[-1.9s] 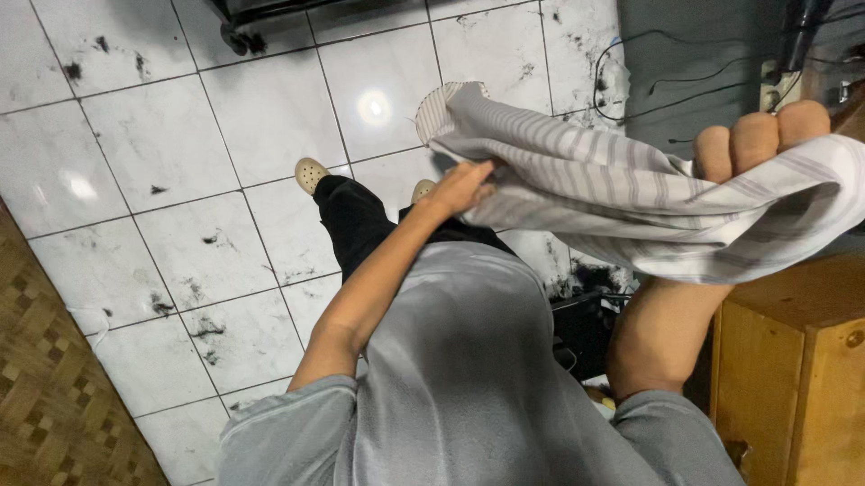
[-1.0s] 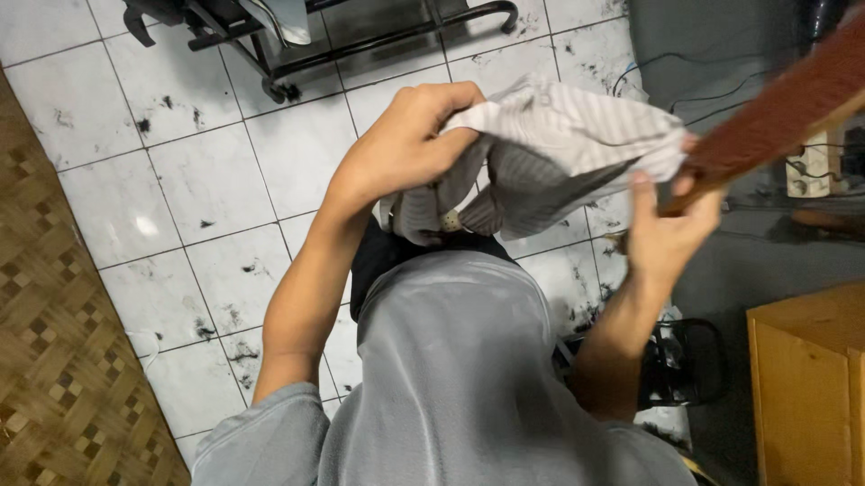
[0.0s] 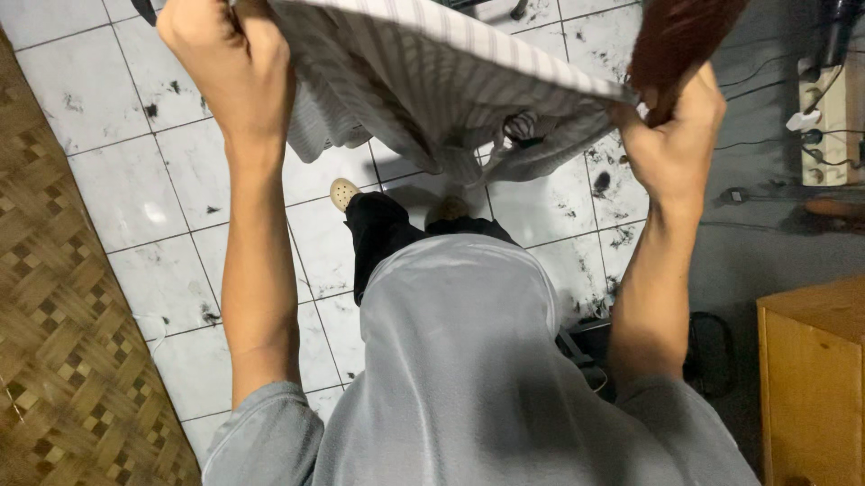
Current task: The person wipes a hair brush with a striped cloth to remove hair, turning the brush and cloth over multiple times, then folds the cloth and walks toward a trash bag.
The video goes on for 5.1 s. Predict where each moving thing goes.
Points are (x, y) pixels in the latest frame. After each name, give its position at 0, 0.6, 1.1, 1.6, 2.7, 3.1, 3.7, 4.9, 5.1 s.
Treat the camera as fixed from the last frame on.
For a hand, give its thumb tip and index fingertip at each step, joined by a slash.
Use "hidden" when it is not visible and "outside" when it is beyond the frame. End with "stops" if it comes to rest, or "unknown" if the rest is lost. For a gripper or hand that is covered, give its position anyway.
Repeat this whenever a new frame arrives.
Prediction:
grey and white striped cloth: (439, 94) (377, 90) (318, 124) (424, 128) (470, 187) (456, 203) (518, 137) (584, 143) (572, 146)
wooden brush with red-brown bristles: (679, 43) (613, 37) (476, 202) (675, 67) (541, 124) (473, 149) (659, 50) (739, 42) (766, 43)
left hand: outside/(244, 6) outside/(135, 15) (9, 25)/(42, 57) (177, 53)/(180, 50) (477, 254)/(471, 233) (474, 269)/(473, 245) (461, 175)/(464, 157) (518, 156)/(522, 144) (447, 130)/(457, 118)
right hand: (623, 101)/(637, 89) (584, 90)/(599, 87) (520, 256)/(549, 236) (645, 91)/(654, 121) (517, 184)/(543, 185) (484, 206)/(509, 188) (620, 103)/(633, 108) (745, 108)/(755, 100) (770, 117)/(778, 114)

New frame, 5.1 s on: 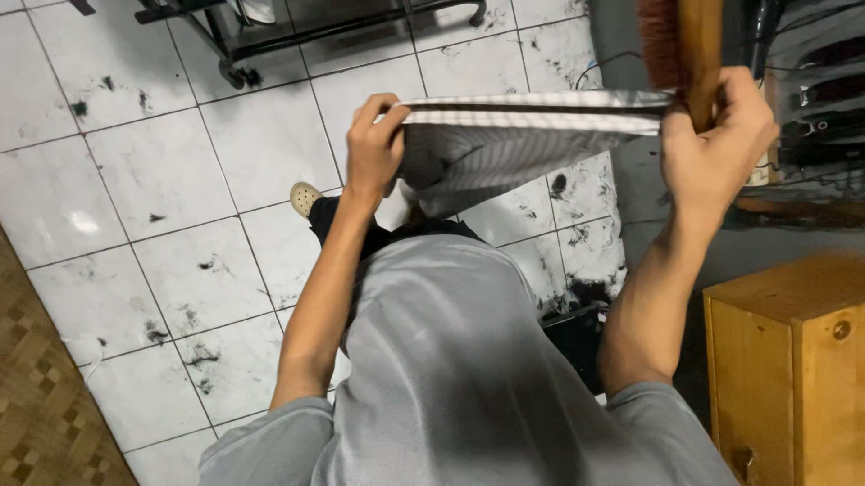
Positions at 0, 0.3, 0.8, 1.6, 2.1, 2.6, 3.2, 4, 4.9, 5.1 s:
grey and white striped cloth: (520, 146) (503, 139) (456, 127) (463, 150) (457, 180) (265, 209) (336, 219) (304, 247) (244, 224) (141, 307)
wooden brush with red-brown bristles: (687, 51) (757, 58) (753, 48) (666, 63) (440, 163) (330, 212) (333, 166) (352, 192) (318, 192) (406, 207)
left hand: (399, 130)/(408, 118) (353, 149)/(358, 137) (258, 150)/(240, 128) (362, 174)/(371, 155) (440, 263)/(435, 238) (328, 277)/(338, 265) (329, 236)/(338, 245) (308, 293)/(324, 286) (199, 231)/(225, 217) outside/(13, 314)
right hand: (693, 119)/(699, 116) (702, 106)/(699, 100) (716, 78)/(719, 78) (632, 129)/(631, 139) (610, 37)/(618, 34) (385, 238)/(386, 233) (406, 217)/(391, 230) (416, 213)/(414, 234) (366, 221)/(363, 230) (420, 209)/(435, 215)

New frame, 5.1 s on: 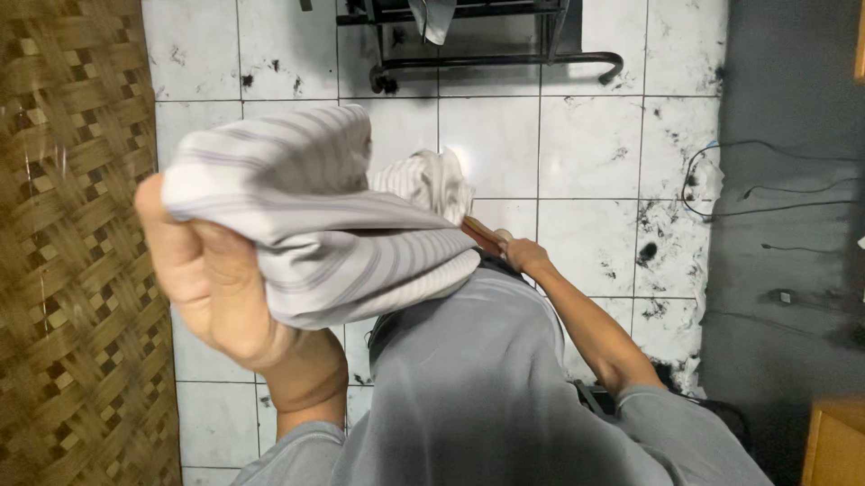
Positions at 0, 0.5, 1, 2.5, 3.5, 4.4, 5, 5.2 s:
grey and white striped cloth: (338, 223) (408, 237) (412, 216) (368, 241) (394, 159) (366, 158) (438, 199) (448, 207)
wooden brush with red-brown bristles: (482, 235) (434, 168) (481, 153) (486, 182) (520, 99) (465, 148) (558, 145) (464, 206)
left hand: (228, 210)/(259, 194) (387, 176)/(415, 172) (381, 207)/(362, 143) (376, 257)/(322, 170) (418, 161)/(334, 95) (401, 158)/(331, 116) (412, 181)/(378, 99) (440, 194)/(418, 91)
right hand: (495, 240)/(507, 251) (466, 228)/(457, 241) (496, 190)/(497, 203) (501, 203)/(508, 218) (534, 198)/(515, 222) (480, 246)/(466, 255) (545, 241)/(518, 248) (476, 238)/(468, 240)

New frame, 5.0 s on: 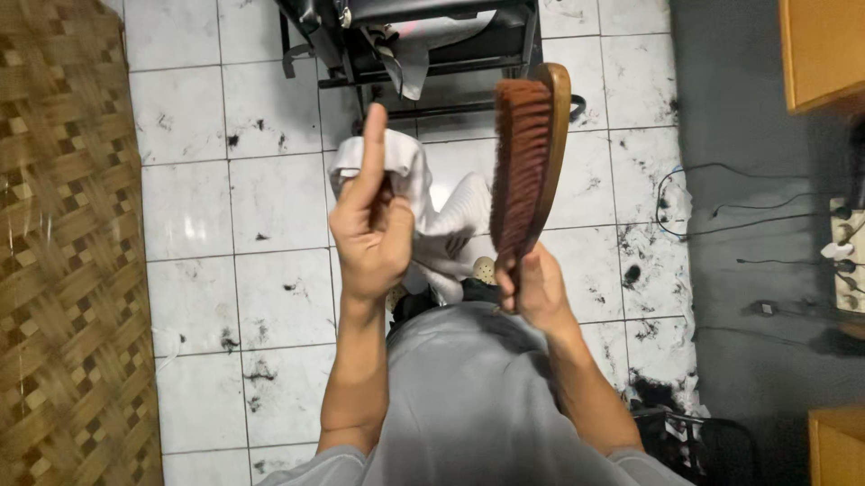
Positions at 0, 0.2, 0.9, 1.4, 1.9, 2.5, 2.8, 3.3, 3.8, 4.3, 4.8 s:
grey and white striped cloth: (426, 209) (435, 213) (443, 218) (415, 264) (396, 260) (429, 253) (396, 263) (394, 254) (397, 260) (409, 268) (440, 225)
wooden brush with red-brown bristles: (527, 169) (451, 234) (438, 200) (486, 217) (452, 281) (389, 247) (470, 280) (382, 236) (460, 165) (433, 162) (557, 123)
left hand: (402, 197)/(371, 127) (427, 204)/(403, 116) (413, 246)/(435, 259) (352, 247)/(353, 274) (337, 284)/(330, 296) (363, 340)/(350, 348) (321, 301)/(294, 333) (353, 278)/(362, 299) (371, 289)/(329, 300) (383, 317)/(361, 330) (417, 270)/(367, 217)
right hand: (525, 253)/(503, 265) (464, 262)/(457, 267) (467, 270)/(452, 282) (506, 257)/(496, 282) (467, 293)/(477, 304) (460, 274)/(466, 297) (472, 286)/(485, 298) (432, 279)/(435, 287) (460, 232)/(469, 245) (445, 235)/(433, 225) (498, 191)/(513, 191)

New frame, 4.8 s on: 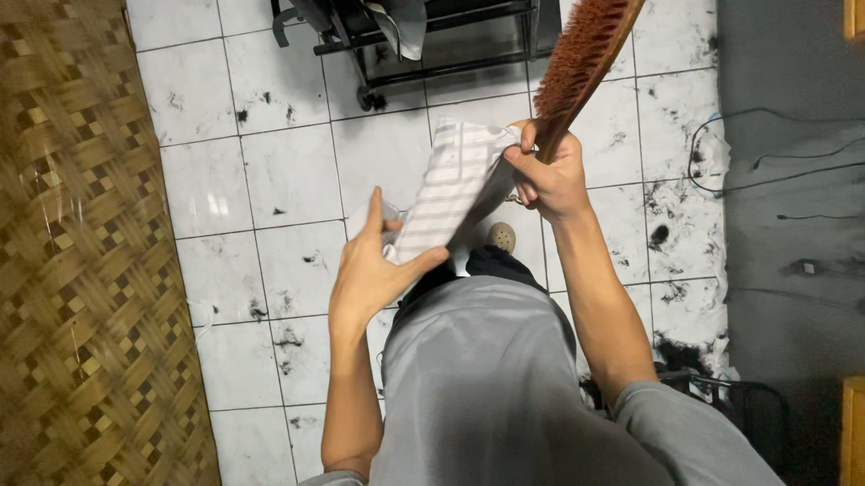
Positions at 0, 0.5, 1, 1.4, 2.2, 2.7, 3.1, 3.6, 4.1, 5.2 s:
grey and white striped cloth: (449, 192) (444, 184) (381, 245) (342, 278) (343, 214) (323, 237) (327, 225) (340, 205) (343, 224) (359, 198)
wooden brush with red-brown bristles: (581, 65) (447, 155) (465, 172) (401, 229) (406, 214) (439, 150) (433, 215) (480, 86) (466, 206) (487, 57)
left hand: (425, 243)/(370, 186) (428, 179)/(431, 181) (326, 232)/(331, 189) (296, 297)/(291, 265) (329, 229)/(344, 229) (348, 250)/(264, 178) (299, 204)/(249, 154) (340, 196)/(232, 150) (296, 186)/(203, 149) (314, 158)/(180, 151)
right hand: (512, 150)/(530, 149) (491, 220)/(469, 237) (493, 208)/(494, 233) (446, 243)/(459, 249) (441, 233)/(449, 246) (485, 194)/(491, 223) (463, 233)/(479, 240) (484, 193)/(468, 226) (475, 213)/(493, 227) (501, 178)/(486, 207)

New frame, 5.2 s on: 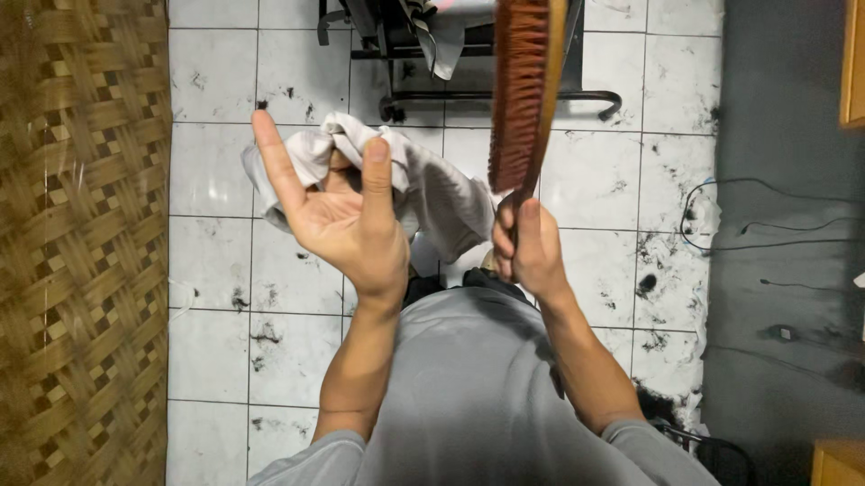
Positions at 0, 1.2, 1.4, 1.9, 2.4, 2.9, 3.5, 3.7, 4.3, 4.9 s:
grey and white striped cloth: (412, 189) (413, 204) (422, 212) (407, 231) (450, 208) (440, 245) (399, 246) (429, 254) (410, 235) (432, 187)
wooden brush with red-brown bristles: (526, 101) (463, 238) (479, 161) (487, 266) (493, 211) (510, 217) (492, 281) (505, 240) (465, 247) (506, 155)
left hand: (383, 145)/(265, 116) (391, 158)/(260, 131) (386, 181)/(297, 116) (370, 222)/(300, 106) (479, 252)/(477, 177) (423, 257)/(442, 210) (347, 274)/(366, 268) (374, 277)/(399, 266) (355, 261)/(378, 259) (404, 215)/(430, 181)
right hand: (521, 208)/(500, 234) (487, 253)/(491, 263) (518, 221)/(511, 248) (491, 263)/(504, 282) (496, 264)/(471, 279) (523, 244)/(522, 265) (496, 277)/(509, 290) (514, 247)/(509, 277) (479, 260)/(491, 271) (502, 230)/(483, 259)

